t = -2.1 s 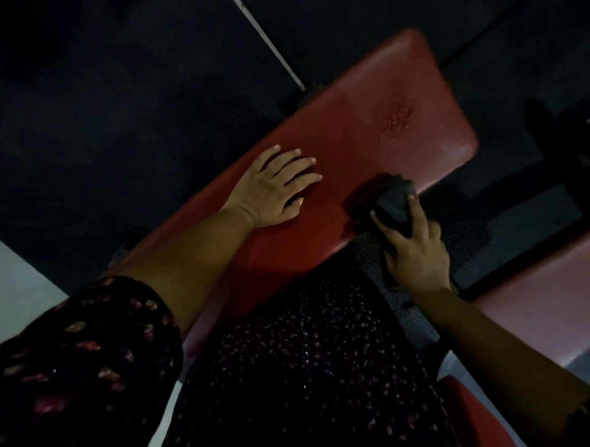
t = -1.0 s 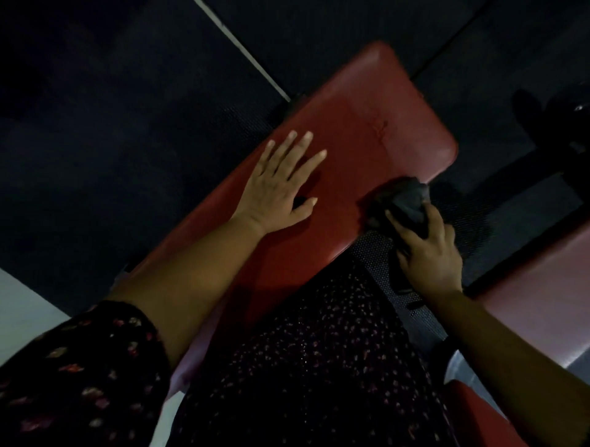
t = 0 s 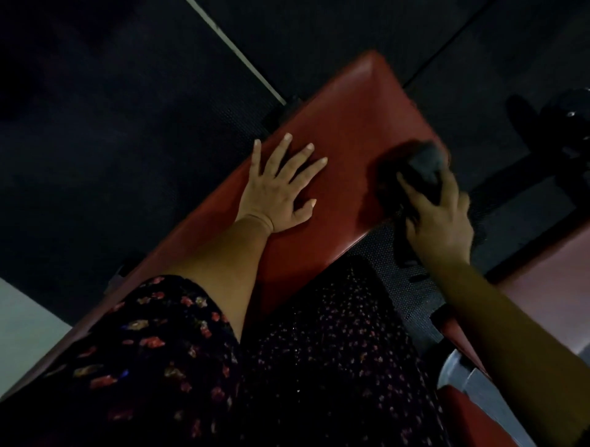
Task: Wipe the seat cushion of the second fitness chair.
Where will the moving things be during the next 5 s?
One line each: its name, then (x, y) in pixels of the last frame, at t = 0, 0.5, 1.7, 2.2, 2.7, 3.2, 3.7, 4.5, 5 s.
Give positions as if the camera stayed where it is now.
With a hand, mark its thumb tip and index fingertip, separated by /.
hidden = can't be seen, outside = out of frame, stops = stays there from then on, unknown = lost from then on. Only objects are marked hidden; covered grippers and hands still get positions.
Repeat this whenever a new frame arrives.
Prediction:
dark grey cleaning cloth: (417, 180) (368, 75) (328, 50) (335, 59) (420, 94) (412, 93) (443, 148) (397, 220) (364, 247)
left hand: (312, 198)/(319, 155) (311, 197)/(320, 155) (308, 191)/(314, 147) (309, 192)/(320, 153) (311, 194)/(320, 154) (311, 192)/(319, 155) (311, 194)/(319, 155) (312, 193)/(320, 155) (315, 203)/(327, 165)
right hand: (411, 221)/(403, 179) (362, 86)/(353, 52) (338, 69)/(310, 48) (321, 90)/(310, 74) (416, 94)/(400, 71) (413, 94)/(405, 66) (439, 144)/(447, 113) (402, 204)/(433, 193) (368, 231)/(397, 218)

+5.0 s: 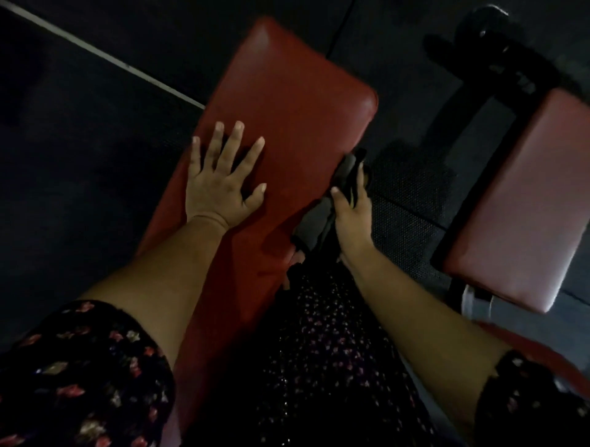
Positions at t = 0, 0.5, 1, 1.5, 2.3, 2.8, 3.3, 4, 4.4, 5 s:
dark grey cleaning cloth: (330, 210) (316, 226) (302, 265) (279, 292) (249, 351) (260, 351) (247, 387) (228, 426) outside outside
left hand: (263, 182)/(259, 140) (256, 273)/(274, 239) (215, 318)/(220, 286) (196, 340)/(199, 309) (171, 393)/(166, 363) (162, 428)/(140, 404) (157, 439)/(133, 420) outside/(137, 426) outside outside
right hand: (326, 191)/(351, 169) (319, 206)/(346, 184) (306, 249)/(327, 223) (292, 269)/(314, 249) (258, 328)/(285, 304) (251, 337)/(283, 304) (232, 387)/(251, 345) (220, 427)/(234, 388) outside outside

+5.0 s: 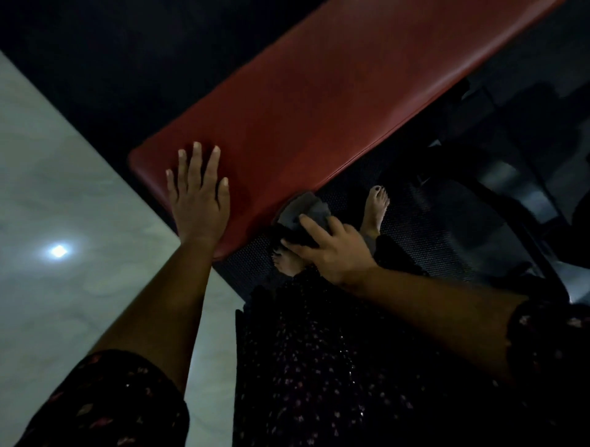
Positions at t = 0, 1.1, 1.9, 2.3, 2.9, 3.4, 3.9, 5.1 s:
dark grey cleaning cloth: (306, 221) (304, 216) (250, 246) (271, 212) (132, 198) (115, 189) (141, 138) (218, 97)
left hand: (222, 177)/(209, 150) (219, 186)/(207, 153) (221, 185)/(206, 151) (221, 188)/(206, 157) (232, 203)/(214, 239) (237, 200)/(205, 210) (194, 182)/(151, 195) (191, 140)/(157, 130)
right hand: (304, 254)/(287, 244) (320, 238)/(299, 238) (250, 280)/(236, 268) (295, 223)/(289, 228) (151, 210)/(133, 217) (144, 213)/(133, 211) (139, 146)/(113, 157) (202, 103)/(179, 94)

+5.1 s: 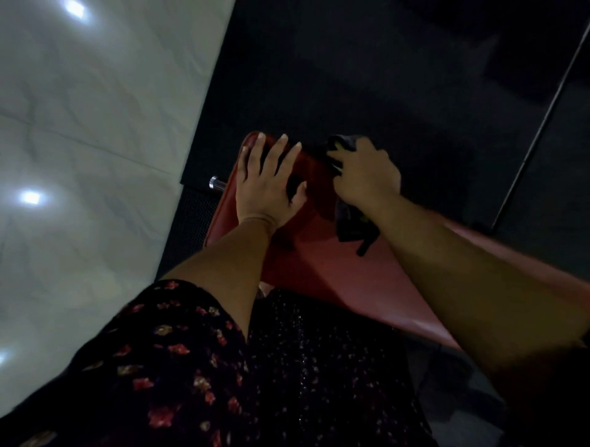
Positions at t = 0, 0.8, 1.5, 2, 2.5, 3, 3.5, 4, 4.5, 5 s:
dark grey cleaning cloth: (348, 184) (369, 192) (482, 240) (516, 250) (508, 231) (534, 255) (565, 276) outside outside outside
left hand: (301, 180)/(292, 145) (302, 183)/(294, 147) (311, 180)/(298, 149) (450, 232)/(436, 209) (443, 232)/(432, 210) (502, 254)/(483, 228) (499, 282)/(514, 263) (512, 288)/(526, 267) (553, 310)/(570, 284) (589, 337)/outside
right hand: (337, 176)/(332, 148) (371, 197)/(344, 174) (484, 237)/(479, 219) (514, 251)/(498, 227) (502, 253)/(487, 231) (524, 256)/(514, 235) (549, 271)/(549, 252) (585, 282)/(585, 272) outside outside

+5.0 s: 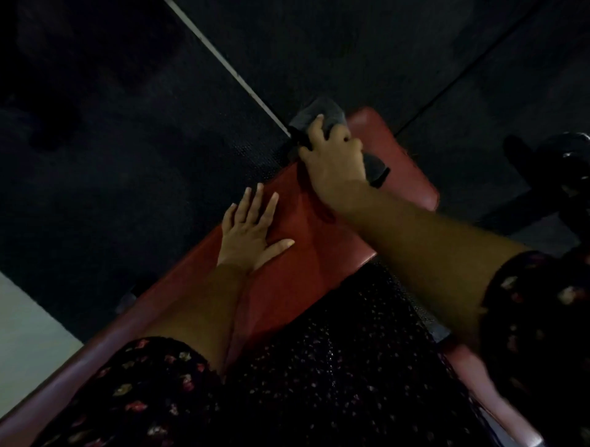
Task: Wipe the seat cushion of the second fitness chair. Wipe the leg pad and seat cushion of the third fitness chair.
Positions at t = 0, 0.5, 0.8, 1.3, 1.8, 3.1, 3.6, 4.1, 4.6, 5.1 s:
dark grey cleaning cloth: (327, 134) (350, 166) (344, 169) (443, 127) hidden hidden hidden hidden hidden hidden
left hand: (291, 240)/(272, 194) (283, 231)/(271, 190) (222, 200)/(204, 129) outside unknown
right hand: (313, 161)/(307, 145) (344, 185)/(320, 154) (323, 170)/(300, 106) (438, 201)/outside unknown

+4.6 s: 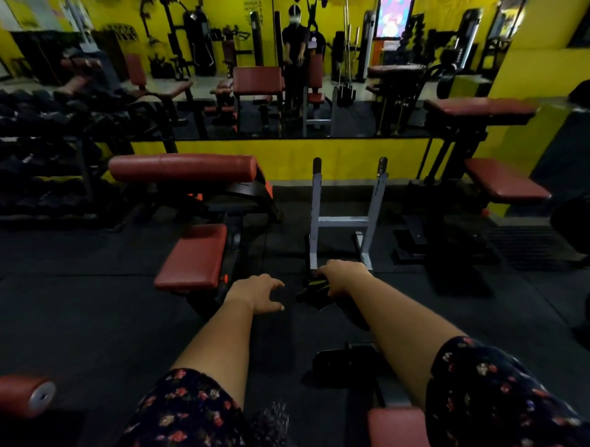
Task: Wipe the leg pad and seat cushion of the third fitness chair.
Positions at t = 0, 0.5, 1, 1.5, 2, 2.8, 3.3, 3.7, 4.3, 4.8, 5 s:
dark grey cleaning cloth: (323, 292) (275, 266) (176, 253) (71, 262) (18, 250) outside outside outside outside outside outside
left hand: (283, 306)/(284, 282) (239, 276)/(241, 261) (141, 271)/(138, 262) (45, 280)/(34, 274) outside outside outside outside outside outside outside
right hand: (332, 292)/(321, 274) (276, 261)/(270, 252) (185, 250)/(180, 248) (79, 254)/(65, 253) (25, 243)/(12, 245) outside outside outside outside outside outside

